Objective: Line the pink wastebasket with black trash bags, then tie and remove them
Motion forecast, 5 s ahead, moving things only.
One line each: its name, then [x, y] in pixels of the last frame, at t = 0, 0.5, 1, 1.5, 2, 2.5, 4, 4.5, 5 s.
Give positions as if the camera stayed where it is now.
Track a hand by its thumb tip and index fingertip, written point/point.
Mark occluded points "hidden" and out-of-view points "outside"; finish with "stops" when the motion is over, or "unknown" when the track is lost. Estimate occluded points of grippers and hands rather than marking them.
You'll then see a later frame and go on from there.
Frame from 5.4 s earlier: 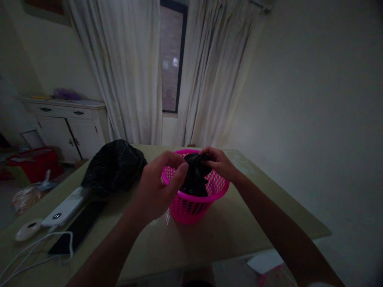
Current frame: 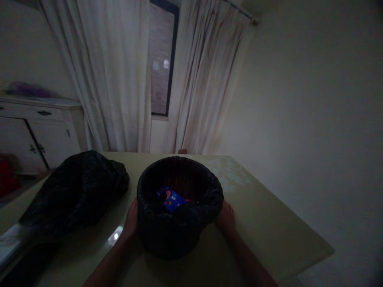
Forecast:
black trash bag with rubbish inside: [177, 212] [177, 212] [177, 212] [177, 212] [177, 212] [175, 214] [192, 222] [187, 214] [192, 214]

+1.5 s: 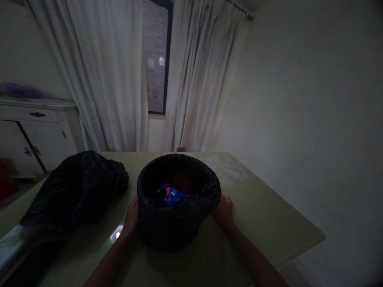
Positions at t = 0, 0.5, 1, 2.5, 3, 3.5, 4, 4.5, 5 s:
black trash bag with rubbish inside: [177, 209] [177, 209] [175, 209] [191, 214] [186, 208] [191, 208] [189, 207] [184, 206] [187, 206]
left hand: [147, 195]/[149, 196] [152, 214]/[149, 208] [144, 233]/[142, 215] [164, 217]/[166, 218] [164, 220]/[164, 222] [166, 228]/[167, 225] [166, 226]/[168, 224] [164, 217]/[165, 219] [169, 217]/[170, 217]

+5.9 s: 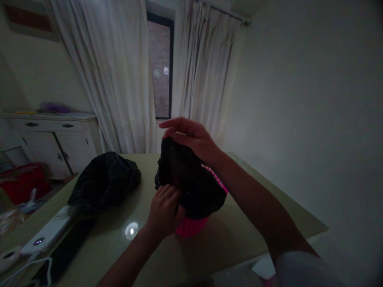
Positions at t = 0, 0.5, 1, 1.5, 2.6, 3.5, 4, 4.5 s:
black trash bag with rubbish inside: [190, 182] [195, 182] [197, 177] hidden [198, 180] [192, 185] stops
left hand: [179, 200]/[183, 198] [147, 159]/[152, 153] [165, 162]/[174, 156] [194, 205]/[196, 159] [176, 156]/[189, 177] [190, 160]/[188, 151] [185, 158]/[192, 167] [180, 164]/[183, 162]
right hand: [172, 135]/[164, 127] [236, 144]/[234, 137] [239, 145]/[237, 133] unknown

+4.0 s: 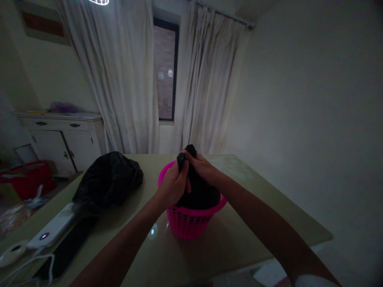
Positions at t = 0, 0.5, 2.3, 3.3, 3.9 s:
black trash bag with rubbish inside: [196, 187] [194, 189] [195, 187] [270, 129] [245, 192]
left hand: [188, 159]/[194, 168] [182, 165]/[186, 163] [151, 165]/[152, 163] [150, 203]/[151, 194] [119, 179]/[118, 178]
right hand: [183, 152]/[180, 163] [180, 166]/[179, 172] [226, 190]/[217, 188] [281, 149]/[290, 141] [258, 194]/[262, 187]

